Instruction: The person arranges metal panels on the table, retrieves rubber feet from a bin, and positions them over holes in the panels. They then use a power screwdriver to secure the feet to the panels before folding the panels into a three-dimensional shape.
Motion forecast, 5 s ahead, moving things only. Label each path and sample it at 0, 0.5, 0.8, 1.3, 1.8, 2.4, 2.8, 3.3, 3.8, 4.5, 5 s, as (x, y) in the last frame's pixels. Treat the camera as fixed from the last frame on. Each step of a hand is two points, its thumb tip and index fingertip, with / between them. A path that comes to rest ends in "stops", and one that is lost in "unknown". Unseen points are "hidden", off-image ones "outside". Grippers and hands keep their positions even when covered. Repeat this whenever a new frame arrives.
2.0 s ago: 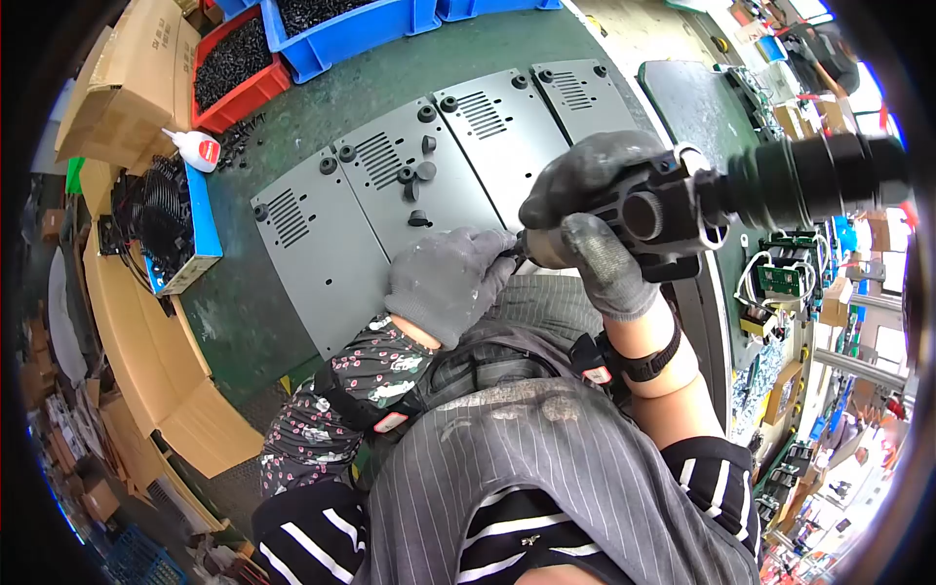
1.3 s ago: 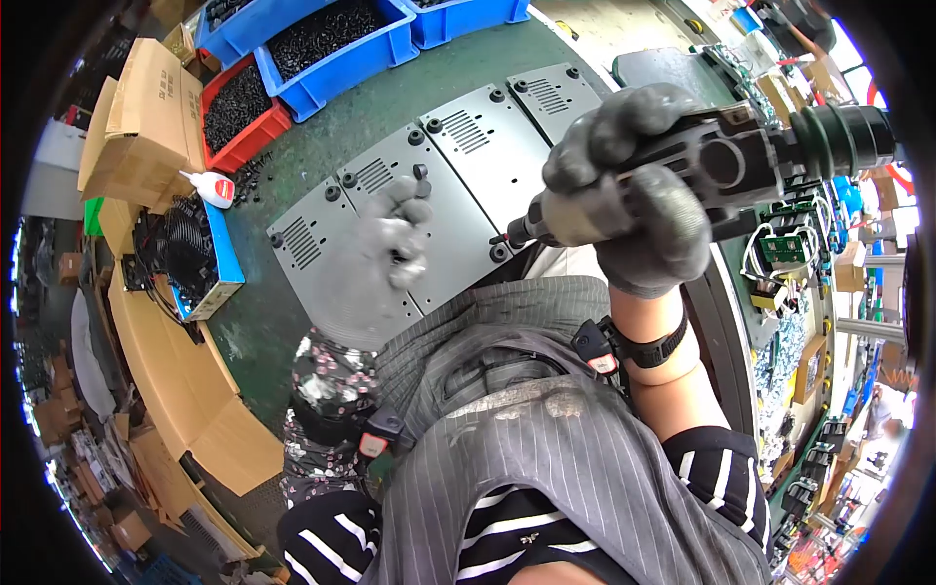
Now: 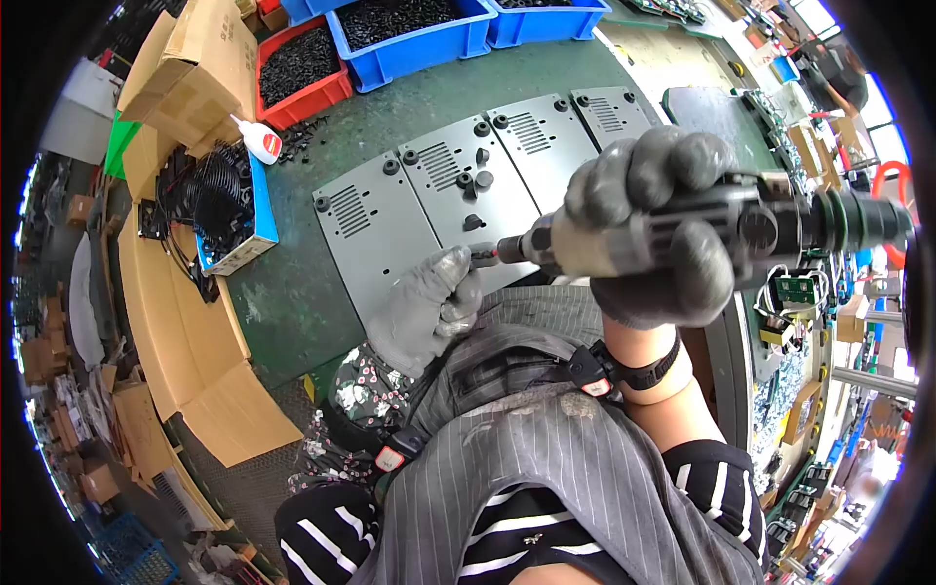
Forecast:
pneumatic power screwdriver: (702, 231) (705, 218) (702, 234) (620, 225) (553, 185) (667, 183) (656, 190) (674, 194) (681, 193) (649, 204) (541, 226)
black round rubber foot: (472, 222) (462, 258) (456, 280) hidden hidden (475, 288) stops
black round rubber foot: (464, 180) (464, 180) (464, 180) (464, 180) (464, 180) (464, 180) (464, 180) (464, 180) (464, 180) (443, 299) hidden
left hand: (447, 248)/(478, 261) (464, 242)/(462, 219) (465, 298)/(456, 271) (478, 300)/(468, 282) (482, 294)/(462, 275) (411, 222)/(443, 224) (426, 236)/(437, 222) (430, 231)/(456, 240) (472, 225)/(504, 236) (440, 311)/(440, 290) (453, 309)/(441, 296)
right hand: (709, 238)/(693, 151) (732, 211)/(716, 153) (705, 241)/(691, 173) (497, 267)/(494, 211) (450, 258)/(470, 226) (666, 194)/(643, 122) (666, 189)/(660, 111) (692, 205)/(673, 132) (728, 184)/(700, 133) (623, 215)/(626, 158) (423, 294)/(430, 259)

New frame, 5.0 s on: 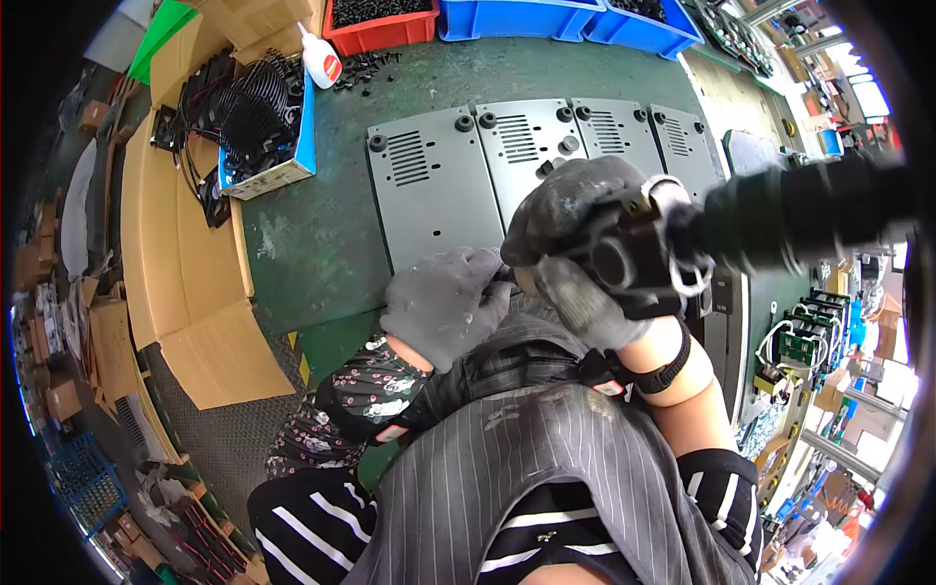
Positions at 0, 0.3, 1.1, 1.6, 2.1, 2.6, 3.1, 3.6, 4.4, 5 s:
pneumatic power screwdriver: (673, 241) (680, 200) (803, 239) (815, 249) (787, 238) (764, 242) (619, 282) (147, 371) hidden (823, 342)
black round rubber foot: (544, 170) (544, 170) (544, 170) (544, 170) (544, 170) (473, 227) (394, 297) (402, 299) (415, 303) (415, 303)
left hand: (503, 290)/(492, 272) (505, 287)/(490, 267) (488, 202)/(511, 206) (512, 216)/(539, 219) (542, 189)/(536, 161) (456, 261)/(441, 246) (405, 309)/(398, 281) (418, 312)/(406, 293) (418, 140)/(415, 138) outside
right hand: (526, 273)/(546, 239) (525, 249)/(557, 225) (772, 233)/(782, 168) (788, 258)/(786, 188) (803, 235)/(790, 195) (787, 231)/(778, 187) (610, 246)/(601, 158) (366, 302)/(362, 270) (744, 271)/(735, 179) (794, 333)/(797, 314)

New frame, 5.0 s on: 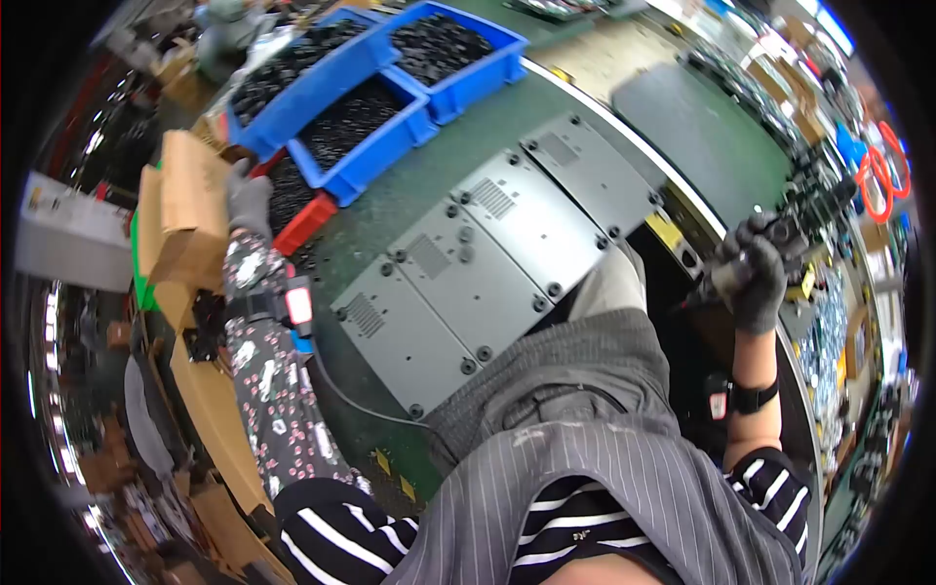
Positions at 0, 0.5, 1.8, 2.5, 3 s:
pneumatic power screwdriver: (775, 241) (754, 228) (735, 229) stops
grey vented metal panel: (401, 336) (401, 336) (396, 339) (374, 274) (405, 296)
grey vented metal panel: (468, 278) (468, 278) (458, 281) (464, 251) (488, 281)
grey vented metal panel: (532, 224) (532, 224) (529, 229) (562, 97) (564, 172)
grey vented metal panel: (591, 175) (591, 175) (593, 180) (643, 69) (634, 137)
left hand: (262, 173)/(247, 165) (496, 246)/(492, 211) (491, 367)/(499, 361) (383, 380)/(377, 368) (492, 396)/(499, 366)
right hand: (758, 245)/(753, 222) (720, 224)/(732, 218) (598, 270)/(587, 248) (656, 133)/(654, 125) (626, 244)/(624, 230)

